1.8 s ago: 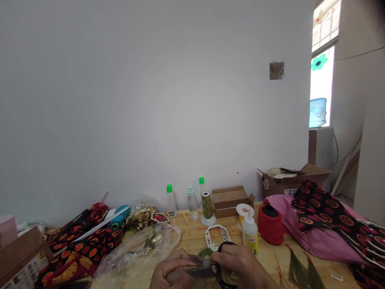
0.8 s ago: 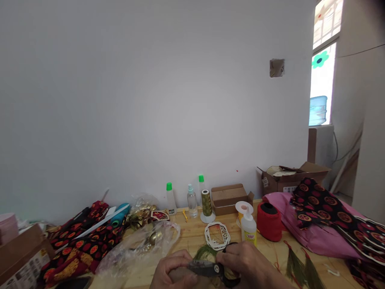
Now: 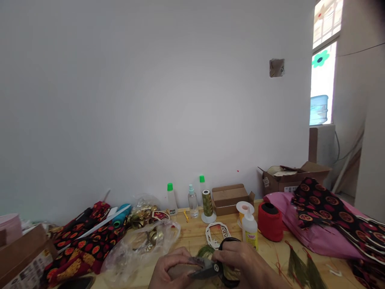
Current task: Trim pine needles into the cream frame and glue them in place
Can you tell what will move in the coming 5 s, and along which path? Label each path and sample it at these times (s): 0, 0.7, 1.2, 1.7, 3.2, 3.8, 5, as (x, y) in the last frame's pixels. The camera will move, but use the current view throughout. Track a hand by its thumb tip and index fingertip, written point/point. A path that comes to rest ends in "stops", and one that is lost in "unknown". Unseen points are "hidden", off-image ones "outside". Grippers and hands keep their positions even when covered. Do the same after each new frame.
black scissors: (216, 267) (217, 268) (218, 272) (218, 274) (216, 259) (213, 266) (218, 275)
left hand: (199, 271)/(201, 269) (197, 271)/(198, 267) (200, 275)/(199, 272) (198, 277)/(199, 273) (202, 276)/(204, 272) (198, 272)/(201, 270) (203, 279)/(203, 282)
right hand: outside/(214, 266) outside/(215, 267) outside/(220, 276) outside/(224, 281) (207, 284)/(208, 266) outside/(209, 261) outside/(223, 282)

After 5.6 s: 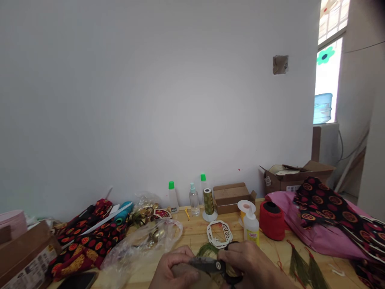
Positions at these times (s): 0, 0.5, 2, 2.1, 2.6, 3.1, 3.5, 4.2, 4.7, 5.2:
black scissors: (218, 266) (213, 261) (215, 260) (222, 249) (225, 251) (220, 250) (219, 257) (227, 244) (225, 247) (218, 254)
patterned fabric panel with cream backing: (191, 276) (194, 273) hidden (195, 274) (196, 269) (193, 265) (194, 267) (194, 266) (193, 267) (198, 269)
left hand: (201, 272)/(201, 271) (203, 274)/(205, 261) unknown
right hand: (223, 288)/(223, 270) (207, 278)/(206, 267) (214, 288)/(219, 272) (212, 276)/(217, 261) (216, 268)/(213, 251) (215, 278)/(213, 250) (216, 287)/(219, 262) (219, 257)/(219, 251) (217, 259)/(216, 254) (209, 279)/(207, 252)

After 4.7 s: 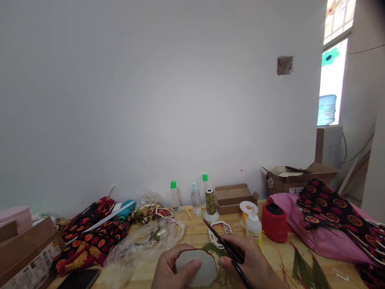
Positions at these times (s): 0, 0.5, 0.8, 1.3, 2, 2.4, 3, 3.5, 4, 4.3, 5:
black scissors: (227, 248) (220, 254) (229, 242) (214, 259) (223, 245) (223, 249) (222, 251) (224, 251) (235, 241) (237, 238) (241, 237)
patterned fabric panel with cream backing: (196, 267) (201, 269) (207, 260) (194, 268) (199, 262) (200, 266) (202, 267) (205, 269) (212, 259) (215, 254) (217, 245)
left hand: (199, 259)/(196, 255) (200, 256)/(199, 240) (181, 234)/(194, 234) (188, 245)/(197, 231) (191, 256)/(189, 227) (190, 243)/(195, 238) (194, 252)/(194, 253) (184, 237)/(184, 241) unknown
right hand: (220, 260)/(219, 254) (212, 279)/(210, 252) (219, 259)/(216, 240) (201, 288)/(200, 286) (214, 262)/(213, 237) (212, 271)/(214, 247) (211, 273)/(212, 248) (216, 270)/(214, 247) (221, 254)/(222, 234) (224, 246)/(225, 228) (225, 242)/(229, 224)

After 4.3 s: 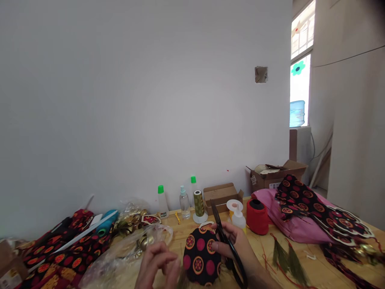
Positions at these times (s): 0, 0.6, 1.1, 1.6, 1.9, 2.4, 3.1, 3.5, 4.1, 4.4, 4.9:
black scissors: (223, 237) (227, 236) (235, 230) (229, 235) (229, 235) (227, 236) (226, 237) (217, 252) (220, 250) (217, 250) (215, 251)
patterned fabric panel with cream backing: (202, 256) (205, 247) (211, 238) (205, 246) (205, 245) (203, 249) (204, 255) (198, 273) (199, 269) (197, 273) (198, 275)
right hand: (211, 247)/(212, 229) (212, 242)/(215, 224) (219, 229)/(224, 218) (213, 239)/(217, 225) (213, 241)/(218, 225) (213, 242)/(215, 227) (212, 248)/(214, 229) (204, 268)/(204, 245) (207, 264)/(206, 240) (204, 267)/(205, 242) (206, 270)/(205, 245)

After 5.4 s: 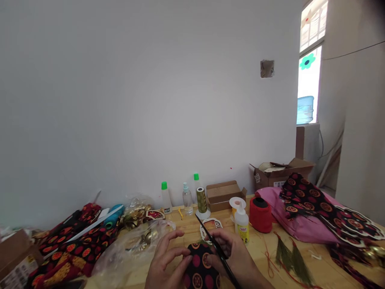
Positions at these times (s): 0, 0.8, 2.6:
black scissors: (217, 247) (228, 233) (231, 232)
patterned fabric panel with cream backing: (201, 267) (207, 248) (208, 239)
right hand: (209, 262)/(205, 242) (216, 240)/(216, 223) (215, 233)/(220, 219)

